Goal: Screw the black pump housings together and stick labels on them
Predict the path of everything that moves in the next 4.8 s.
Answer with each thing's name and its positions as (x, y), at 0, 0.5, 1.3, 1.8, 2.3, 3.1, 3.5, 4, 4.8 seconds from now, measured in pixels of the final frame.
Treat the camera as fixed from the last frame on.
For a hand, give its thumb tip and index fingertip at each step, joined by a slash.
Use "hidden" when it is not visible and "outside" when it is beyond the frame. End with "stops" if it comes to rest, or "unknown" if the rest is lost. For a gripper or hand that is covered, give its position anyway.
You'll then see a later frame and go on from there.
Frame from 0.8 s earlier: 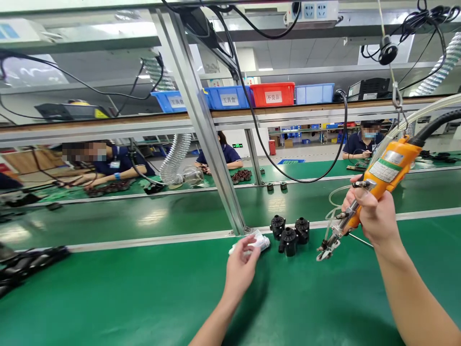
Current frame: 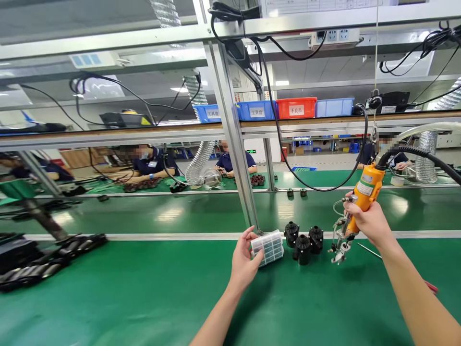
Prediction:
orange electric screwdriver: (364, 195) (364, 195) (355, 198) stops
roll of silver labels: (268, 248) (270, 250) (273, 250) (271, 258) (272, 258) (274, 258) (272, 258) (272, 260) (273, 261)
black pump housing: (303, 249) (303, 249) hidden hidden hidden hidden hidden hidden (289, 261)
left hand: (263, 248)/(254, 228) (263, 250)/(257, 234) (266, 252)/(261, 235) (272, 250)/(272, 248) (269, 248)/(267, 243) (269, 248)/(267, 241) (268, 247)/(265, 240) (273, 250)/(271, 241) (302, 286)/(285, 243)
right hand: (343, 203)/(348, 197) (341, 203)/(346, 197) (282, 246)/(281, 237) (281, 245)/(282, 243) (283, 244)/(284, 246) (284, 246)/(283, 247) (283, 245)/(279, 248) (281, 245)/(277, 223) (294, 237)/(309, 204)

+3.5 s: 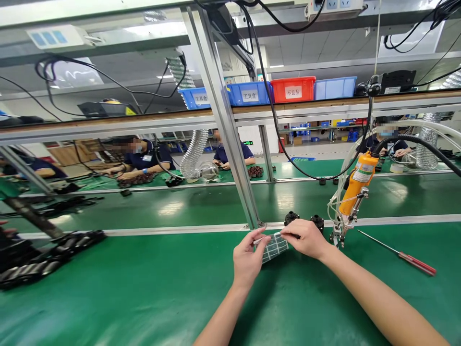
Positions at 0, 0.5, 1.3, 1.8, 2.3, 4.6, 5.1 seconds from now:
black pump housing: hidden hidden (290, 250) (276, 242) (275, 244) (315, 245) (315, 245)
black pump housing: hidden hidden hidden hidden hidden (257, 316) (338, 292)
left hand: (269, 237)/(265, 231) (273, 240)/(271, 231) (304, 273)/(286, 233) (294, 255)/(268, 228) (294, 254)/(268, 228) (258, 307)/(257, 287) (345, 277)/(333, 276)
right hand: (283, 235)/(280, 238) (282, 235)/(277, 214) (294, 227)/(309, 193) (281, 248)/(283, 218) (282, 248)/(281, 217) (323, 264)/(315, 232) (376, 305)/(377, 313)

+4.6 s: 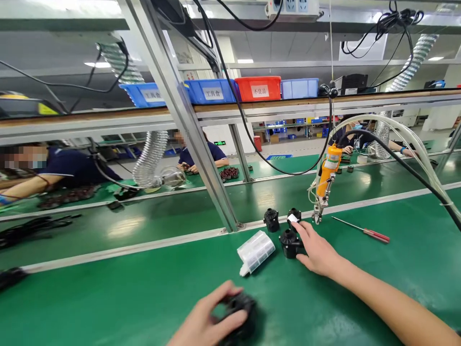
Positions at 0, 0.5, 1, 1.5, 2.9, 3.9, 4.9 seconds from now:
orange electric screwdriver: (327, 174) (327, 174) (327, 174) (327, 174) hidden (324, 180) (349, 175)
black pump housing: (238, 316) (314, 275) (316, 272) (316, 273) (303, 263) stops
left hand: (239, 306)/(237, 288) (318, 260)/(310, 262) (315, 248)/(307, 257) (315, 249)/(308, 257) (310, 253)/(302, 252) (311, 254)/(306, 247) (307, 264)/(301, 251)
right hand: (301, 254)/(292, 225) (344, 277)/(345, 284) (322, 273)/(320, 277) (324, 273)/(326, 270) unknown

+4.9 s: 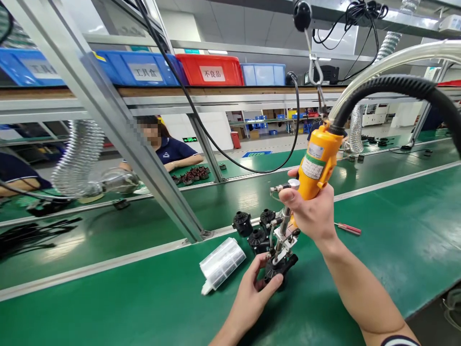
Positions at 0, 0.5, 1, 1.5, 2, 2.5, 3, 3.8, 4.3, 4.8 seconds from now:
orange electric screwdriver: (311, 177) (291, 184) (324, 171) (311, 176) (288, 185) (337, 171) (308, 178) (284, 186) (336, 167) (371, 154)
black pump housing: (259, 240) (259, 240) (259, 240) (259, 240) (259, 240) (259, 240) (259, 240) (259, 240) (259, 240) (265, 257)
black pump housing: (277, 271) (277, 273) (277, 275) (275, 277) (276, 275) (267, 271) (272, 276) stops
left hand: (279, 275)/(274, 259) (281, 273)/(275, 259) (274, 275)/(264, 270) (281, 271)/(267, 251) (282, 271)/(273, 246) (268, 268)/(258, 261) (274, 271)/(273, 266) (275, 270)/(272, 261) (277, 257)/(267, 239) (269, 255)/(266, 253)
right hand: (276, 189)/(292, 178) (256, 202)/(278, 193) (283, 188)/(300, 177) (278, 190)/(291, 182) (251, 209)/(275, 197) (301, 181)/(311, 175) (275, 191)/(288, 181) (245, 214)/(272, 199) (302, 178)/(314, 171) (352, 156)/(345, 157)

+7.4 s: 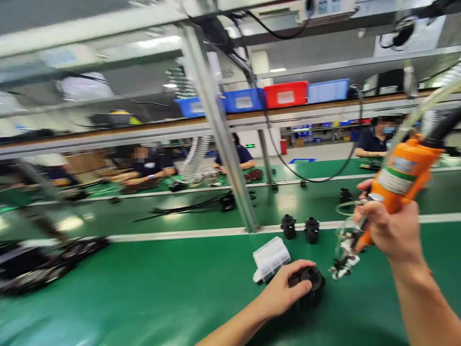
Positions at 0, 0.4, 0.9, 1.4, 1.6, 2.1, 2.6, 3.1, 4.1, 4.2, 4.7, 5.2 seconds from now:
orange electric screwdriver: (389, 190) (397, 182) (352, 188) (396, 182) (427, 183) (381, 185) (353, 191) (411, 179) (350, 193) (359, 191) (396, 180) (360, 188)
black pump housing: (308, 285) (326, 273) (329, 272) (328, 275) (327, 275) (327, 277) (327, 276) (324, 275) (326, 277) (325, 280) (322, 272) (322, 271)
left hand: (311, 289)/(314, 270) (327, 266)/(326, 255) (330, 267)/(330, 256) (325, 271)/(320, 261) (325, 273)/(325, 258) (328, 275)/(324, 259) (330, 276)/(327, 263) (318, 268)/(313, 252) (326, 277)/(324, 253) (326, 278)/(319, 254) (324, 271)/(320, 256) (327, 271)/(324, 257)
right hand: (357, 202)/(363, 193) (362, 190)/(367, 184) (317, 208)/(339, 201) (355, 193)/(369, 186) (386, 193)/(389, 185) (344, 195)/(356, 191) (319, 210)/(337, 206) (374, 188)/(381, 183) (316, 211)/(336, 203) (327, 205)/(343, 196) (363, 188)/(367, 185) (325, 204)/(342, 202)

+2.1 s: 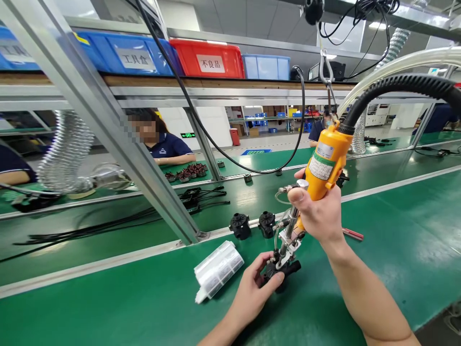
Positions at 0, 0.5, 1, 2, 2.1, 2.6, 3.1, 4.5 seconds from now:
orange electric screwdriver: (320, 174) (297, 183) (344, 166) (294, 185) (302, 182) (332, 167) (303, 179) (292, 173)
black pump housing: (279, 274) (279, 274) (275, 274) (278, 276) (277, 278) (274, 271) (274, 270) (270, 284)
left hand: (280, 272)/(278, 255) (283, 272)/(280, 258) (269, 268)/(265, 252) (278, 275)/(278, 249) (278, 275)/(272, 251) (277, 268)/(273, 253) (279, 268)/(277, 253) (211, 273)/(211, 268)
right hand: (282, 189)/(298, 182) (257, 210)/(282, 201) (311, 178)/(321, 172) (254, 213)/(281, 198) (266, 203)/(287, 189) (301, 179)/(309, 175) (262, 203)/(287, 196) (236, 244)/(232, 239)

